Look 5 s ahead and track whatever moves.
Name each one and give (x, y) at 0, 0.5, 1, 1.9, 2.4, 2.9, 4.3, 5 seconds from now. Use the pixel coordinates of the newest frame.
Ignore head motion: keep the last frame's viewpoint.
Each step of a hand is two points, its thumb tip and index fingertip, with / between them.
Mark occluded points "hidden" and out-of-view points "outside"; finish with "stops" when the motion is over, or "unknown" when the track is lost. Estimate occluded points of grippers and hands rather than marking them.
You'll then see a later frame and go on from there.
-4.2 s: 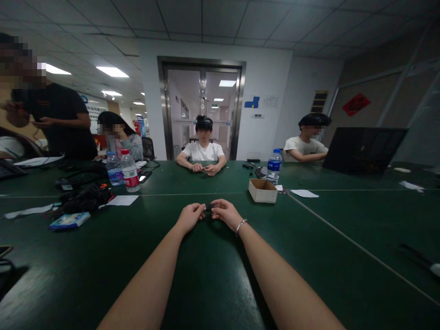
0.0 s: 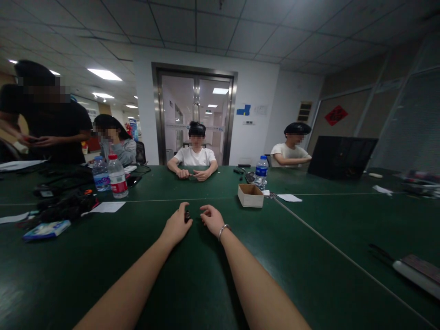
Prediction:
small black gadget with a metal piece: (187, 215) (197, 212) stops
left hand: (190, 220)/(189, 205) (197, 216)/(196, 204) (196, 209)/(197, 207) (196, 209)/(196, 212) (195, 208)/(195, 215) (194, 208)/(197, 210) (196, 208)/(198, 211) (198, 212)/(198, 207)

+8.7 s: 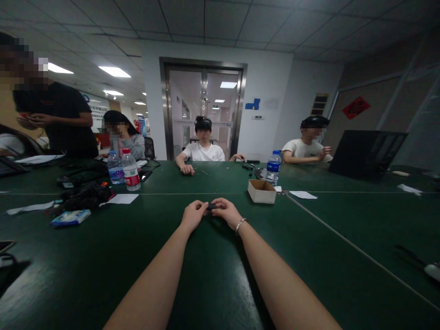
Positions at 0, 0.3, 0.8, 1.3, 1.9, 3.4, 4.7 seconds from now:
right hand: (211, 213)/(213, 204) (212, 213)/(213, 204) (211, 208)/(212, 204) (211, 204)/(211, 205) (210, 211)/(211, 204) (213, 203)/(213, 204) (212, 203)/(213, 205)

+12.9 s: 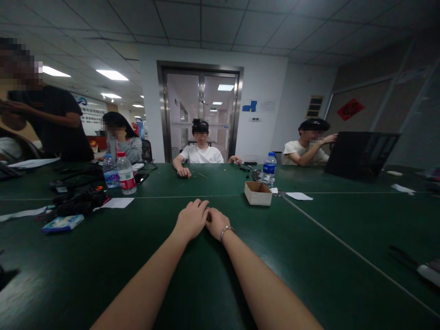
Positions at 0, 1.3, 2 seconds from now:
left hand: (207, 211)/(209, 204) (200, 208)/(199, 213) (201, 209)/(200, 211)

